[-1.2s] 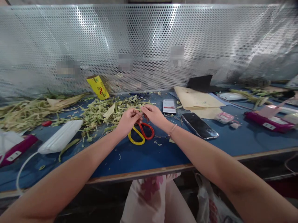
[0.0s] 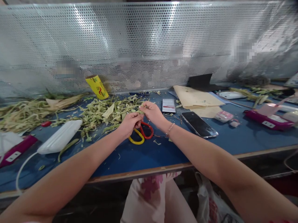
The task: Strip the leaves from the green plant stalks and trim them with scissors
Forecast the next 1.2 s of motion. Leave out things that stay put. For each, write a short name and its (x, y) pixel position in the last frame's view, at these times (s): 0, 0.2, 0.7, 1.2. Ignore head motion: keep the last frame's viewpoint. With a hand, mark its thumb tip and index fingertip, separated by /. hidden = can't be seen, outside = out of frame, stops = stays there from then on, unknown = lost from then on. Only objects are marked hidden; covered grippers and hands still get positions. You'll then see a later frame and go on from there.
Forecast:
left hand: (147, 115)/(142, 121) (146, 116)/(142, 122) (149, 116)/(142, 123) (139, 107)/(134, 119)

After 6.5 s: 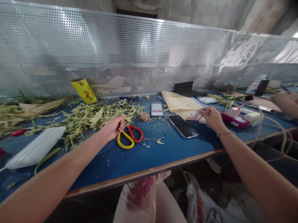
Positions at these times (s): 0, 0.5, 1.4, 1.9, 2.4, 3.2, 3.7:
small pink and clear plastic case: (196, 115) (197, 114) (204, 114) (203, 114) (201, 114) (193, 114) (191, 115)
right hand: (199, 110)/(208, 114) (204, 110)/(206, 113) (212, 109)/(212, 110) (212, 110)/(213, 110) (209, 110)/(210, 112) (201, 112)/(198, 111) (198, 115)/(192, 114)

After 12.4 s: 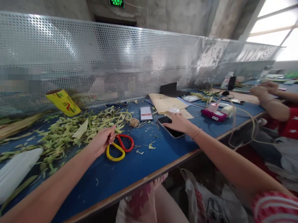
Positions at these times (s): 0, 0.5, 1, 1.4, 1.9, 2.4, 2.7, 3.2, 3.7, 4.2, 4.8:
small green plant stalk: (117, 129) (116, 130) (113, 129) (117, 128) (116, 126) (108, 127) (111, 127) (111, 128) (113, 129) (113, 130) (116, 130)
left hand: (117, 126)/(110, 136) (116, 126)/(110, 137) (115, 126)/(111, 135) (118, 129)/(114, 137) (114, 127)/(107, 134) (107, 127)/(102, 132) (110, 128)/(105, 133) (110, 128)/(104, 132) (112, 129)/(107, 133) (113, 130)/(108, 135) (115, 131)/(113, 137)

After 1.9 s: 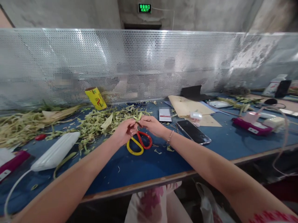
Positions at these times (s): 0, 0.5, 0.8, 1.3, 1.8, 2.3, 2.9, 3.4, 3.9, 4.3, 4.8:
small green plant stalk: (138, 121) (131, 121) (133, 122) (133, 122) (134, 123) (134, 125) (137, 125) (136, 125) (137, 126) (138, 125) (140, 124)
left hand: (136, 122)/(130, 127) (130, 121)/(125, 124) (132, 123)/(128, 126) (132, 123)/(127, 125) (133, 124)/(129, 126) (134, 124)/(130, 128) (136, 126)/(134, 130) (136, 120)/(131, 129) (138, 122)/(134, 131) (139, 121)/(135, 128) (141, 122)/(136, 130)
right hand: (138, 122)/(142, 127) (180, 131)/(189, 123) (184, 131)/(187, 123) (193, 122)/(191, 123) unknown

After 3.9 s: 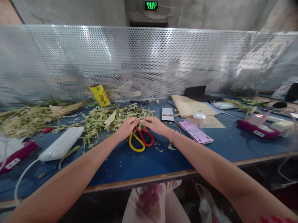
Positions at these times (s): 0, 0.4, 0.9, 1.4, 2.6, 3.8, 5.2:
left hand: (141, 119)/(136, 127) (142, 118)/(138, 125) (144, 119)/(139, 126) (145, 122)/(143, 127) (136, 118)/(135, 122) (137, 115)/(134, 120) (137, 117)/(135, 123)
right hand: (139, 123)/(144, 127) (141, 120)/(146, 125) (143, 117)/(148, 122) (143, 115)/(149, 120) (137, 127)/(141, 128) (137, 129)/(141, 129) (140, 124)/(145, 128)

